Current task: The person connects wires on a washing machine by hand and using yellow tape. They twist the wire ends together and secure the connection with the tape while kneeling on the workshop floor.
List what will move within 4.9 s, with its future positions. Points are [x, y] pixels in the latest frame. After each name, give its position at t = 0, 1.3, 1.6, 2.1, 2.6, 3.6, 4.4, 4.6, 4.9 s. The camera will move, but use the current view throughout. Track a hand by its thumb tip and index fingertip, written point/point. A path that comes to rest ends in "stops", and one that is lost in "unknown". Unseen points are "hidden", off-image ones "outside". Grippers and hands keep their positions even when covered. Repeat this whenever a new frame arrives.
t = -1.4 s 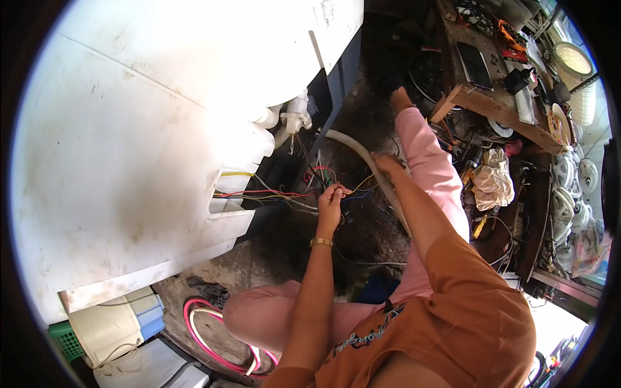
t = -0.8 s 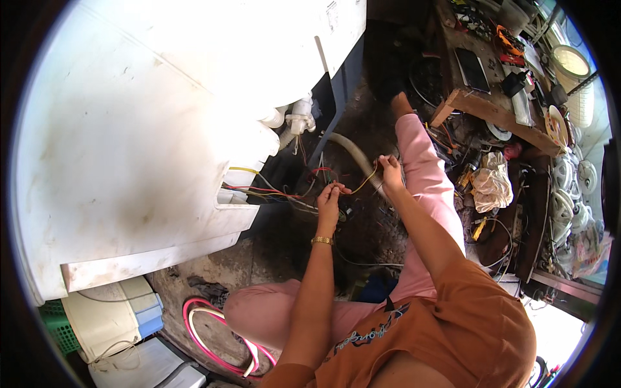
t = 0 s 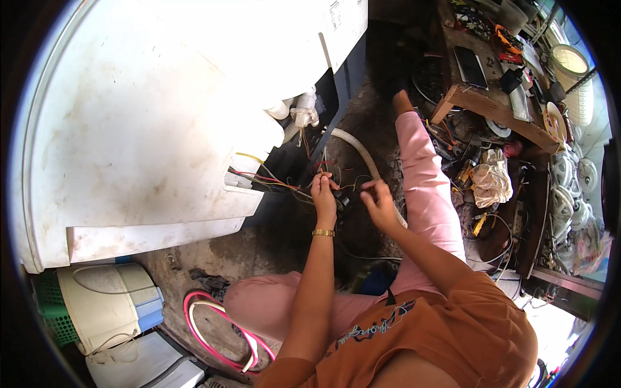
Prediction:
black electrical tape roll: [343, 202] [370, 186] [368, 183] [365, 186] [365, 183] [370, 182] [362, 185] stops
left hand: [325, 174]/[332, 175] [353, 182]/[354, 175] [355, 183]/[355, 180] [352, 180]/[352, 176] [352, 183]/[351, 177] [354, 184]/[353, 180] stops

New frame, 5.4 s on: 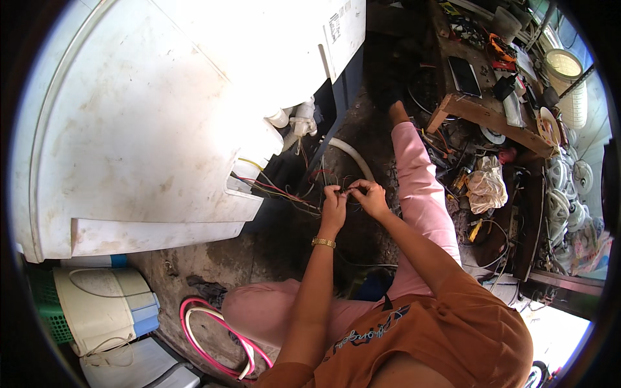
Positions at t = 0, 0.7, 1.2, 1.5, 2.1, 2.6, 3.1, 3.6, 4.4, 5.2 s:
black electrical tape roll: [354, 198] [350, 200] [349, 199] [353, 181] [356, 194] [343, 191] [353, 195] [343, 167] [341, 182] [338, 194]
right hand: [351, 190]/[352, 186] [345, 191]/[348, 190] [347, 188]/[348, 186] [356, 185]/[359, 167] [359, 204]/[356, 184] [354, 194]/[349, 177] [349, 196]/[348, 188] [351, 181]/[345, 160] [353, 185]/[348, 166] [358, 208]/[355, 192]

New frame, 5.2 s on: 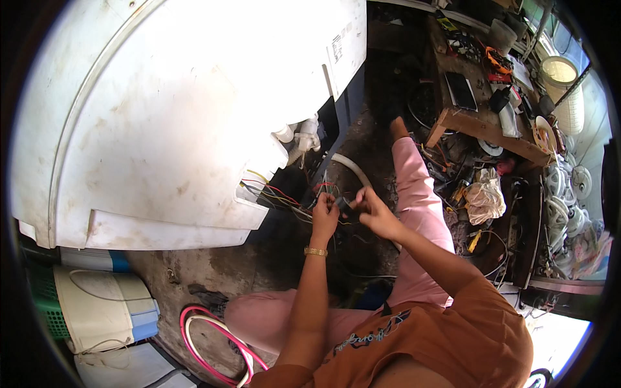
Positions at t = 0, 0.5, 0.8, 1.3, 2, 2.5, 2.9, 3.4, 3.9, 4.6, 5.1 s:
black electrical tape roll: [343, 205] [353, 170] [353, 214] [349, 180] [351, 166] [365, 181] [354, 210] [352, 188] [362, 200] [368, 219] [357, 216]
bundle of colored wires: [304, 209] [309, 205] [306, 206] [304, 207] [308, 205] [318, 201] [306, 207] [303, 207] [314, 208] stops
left hand: [338, 202]/[338, 198] [351, 204]/[352, 201] [344, 198]/[344, 195] [340, 202]/[343, 200] [345, 201]/[346, 198] [361, 202]/[362, 198] [341, 197]/[342, 192] [338, 196]/[338, 198] [351, 199]/[353, 200] [354, 213]/[349, 210] [361, 222]/[347, 215]
right hand: [361, 218]/[358, 202] [362, 179]/[362, 165] [371, 228]/[365, 210] [362, 193]/[360, 170] [358, 184]/[358, 161] [373, 189]/[373, 171] [370, 224]/[363, 202] [362, 199]/[361, 171] [355, 202]/[360, 192] [363, 208]/[363, 207] [365, 210]/[365, 209]

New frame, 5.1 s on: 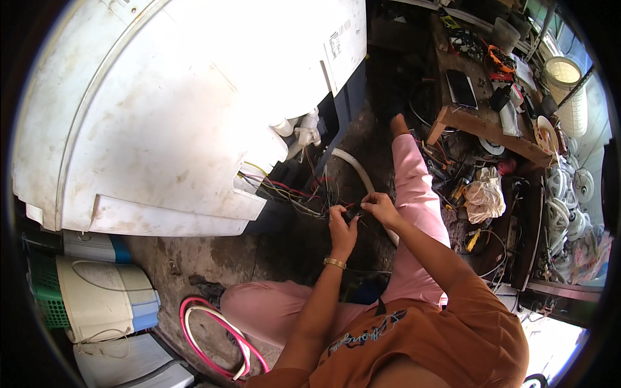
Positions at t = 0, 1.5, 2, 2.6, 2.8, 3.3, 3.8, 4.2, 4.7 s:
black electrical tape roll: [353, 211] [357, 203] [358, 207] [370, 210] [368, 212] [327, 292] [373, 220] [379, 217] [377, 224]
left hand: [356, 218]/[343, 210] [352, 194]/[343, 170] [355, 205]/[355, 198] [366, 197]/[361, 202] [367, 189]/[360, 201] [353, 193]/[348, 202] [362, 200]/[348, 187] [355, 212]/[354, 205] [352, 214]/[350, 211]
right hand: [361, 205]/[361, 204] [363, 211]/[365, 207] [355, 211]/[358, 191] [361, 220]/[370, 201] [359, 222]/[367, 211] [336, 279]/[327, 264] [354, 209]/[355, 220] [361, 205]/[366, 215] [358, 213]/[358, 219]

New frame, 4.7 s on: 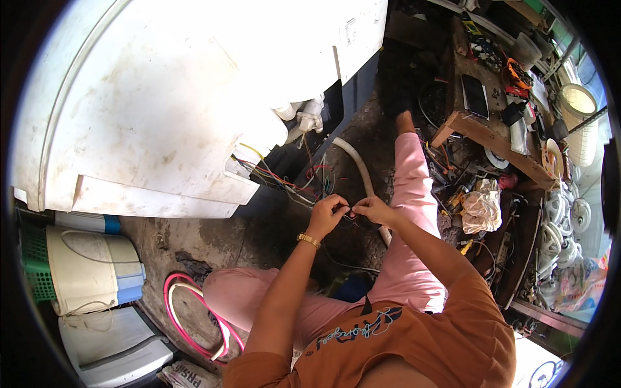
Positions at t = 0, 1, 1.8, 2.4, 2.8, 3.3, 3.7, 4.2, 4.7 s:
black electrical tape roll: [370, 221] [373, 216] [371, 211] [365, 217] [364, 217] [349, 158] [336, 155] [355, 164] hidden
bundle of colored wires: [309, 195] [309, 189] [317, 194] [316, 191] [320, 190] [320, 189] [322, 185] [336, 187] [345, 188]
left hand: [346, 208]/[344, 205] [346, 211]/[346, 206] [360, 217]/[359, 208] [352, 217]/[350, 215] [347, 217]/[346, 216] [314, 180]/[311, 168] [318, 179]/[313, 164] [337, 185]/[335, 178] [345, 181]/[347, 179]
right hand: [352, 208]/[352, 213] [364, 207]/[363, 198] [369, 221]/[373, 204] [365, 226]/[364, 211] [353, 220]/[357, 209] [337, 172]/[338, 167] [332, 173]/[333, 169] [342, 176]/[345, 174] [350, 180]/[353, 178]

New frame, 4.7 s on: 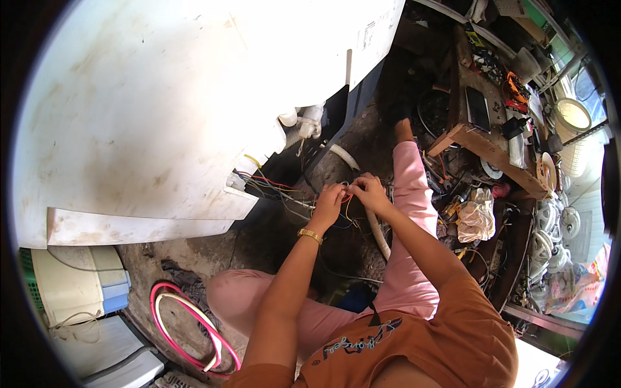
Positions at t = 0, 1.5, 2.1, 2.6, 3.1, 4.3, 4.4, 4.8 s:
black electrical tape roll: hidden [359, 167] [360, 183] [360, 197] [355, 173] [356, 171] [357, 171] hidden

